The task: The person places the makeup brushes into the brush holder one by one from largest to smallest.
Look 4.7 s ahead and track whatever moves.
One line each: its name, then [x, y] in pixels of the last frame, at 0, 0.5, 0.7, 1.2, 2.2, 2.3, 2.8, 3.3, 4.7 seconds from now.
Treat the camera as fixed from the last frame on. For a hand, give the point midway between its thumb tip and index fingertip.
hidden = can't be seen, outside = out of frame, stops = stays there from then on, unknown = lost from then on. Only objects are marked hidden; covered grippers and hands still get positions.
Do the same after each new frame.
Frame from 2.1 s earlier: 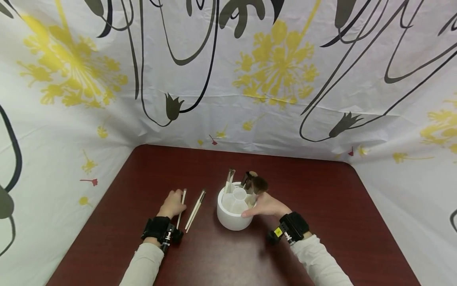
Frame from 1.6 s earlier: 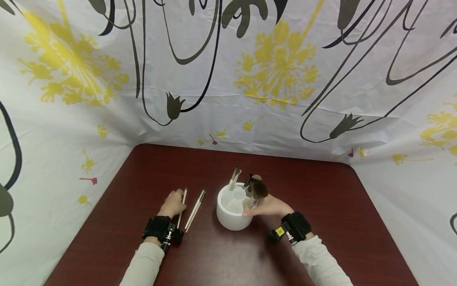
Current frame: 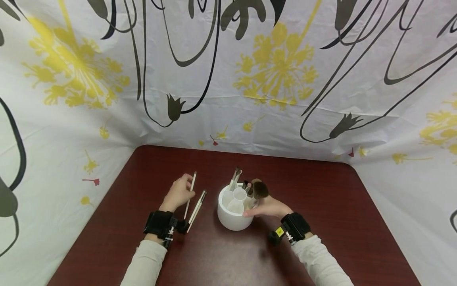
slim white makeup brush: [190, 195] [197, 188] [201, 185] [209, 181] [225, 180] [225, 180] [224, 184] [224, 186] [222, 192]
left hand: [195, 186] [201, 181] [204, 181] [211, 177] [225, 177] [226, 178] [225, 182] [225, 185] [223, 189]

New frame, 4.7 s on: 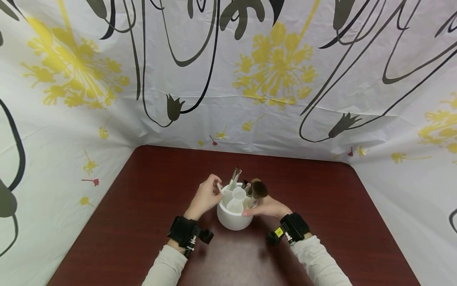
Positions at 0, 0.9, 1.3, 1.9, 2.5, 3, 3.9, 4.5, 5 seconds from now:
slim white makeup brush: [195, 208] [195, 208] [195, 208] [195, 208] [194, 207] [194, 207] [195, 205] [197, 199] [202, 193]
left hand: [223, 189] [210, 185] [204, 191] [200, 200] [199, 201] [198, 201] [199, 198] [201, 189] [205, 183]

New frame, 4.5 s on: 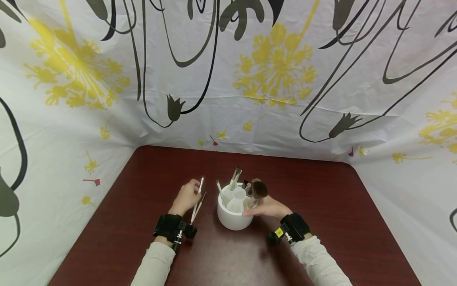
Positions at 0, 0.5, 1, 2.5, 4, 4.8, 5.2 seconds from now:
slim white makeup brush: [197, 199] [202, 193] [206, 186] [219, 187] [221, 194] stops
left hand: [201, 190] [205, 183] [206, 178] [218, 179] [219, 193] [210, 189] [205, 194]

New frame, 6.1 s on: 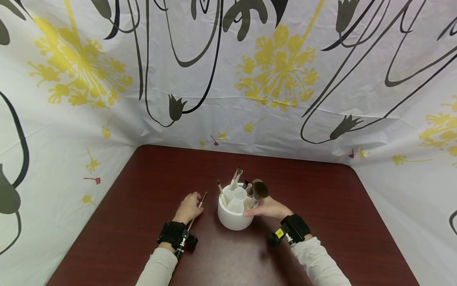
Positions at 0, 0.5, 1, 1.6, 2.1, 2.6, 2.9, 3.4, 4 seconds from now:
thinnest white makeup brush: [197, 211] [197, 211] [197, 212] [199, 205] [204, 193] [210, 186] [214, 183] [219, 184] [220, 191]
left hand: [204, 205] [203, 206] [203, 207] [204, 198] [207, 187] [212, 180] [215, 178] [220, 179] [220, 187]

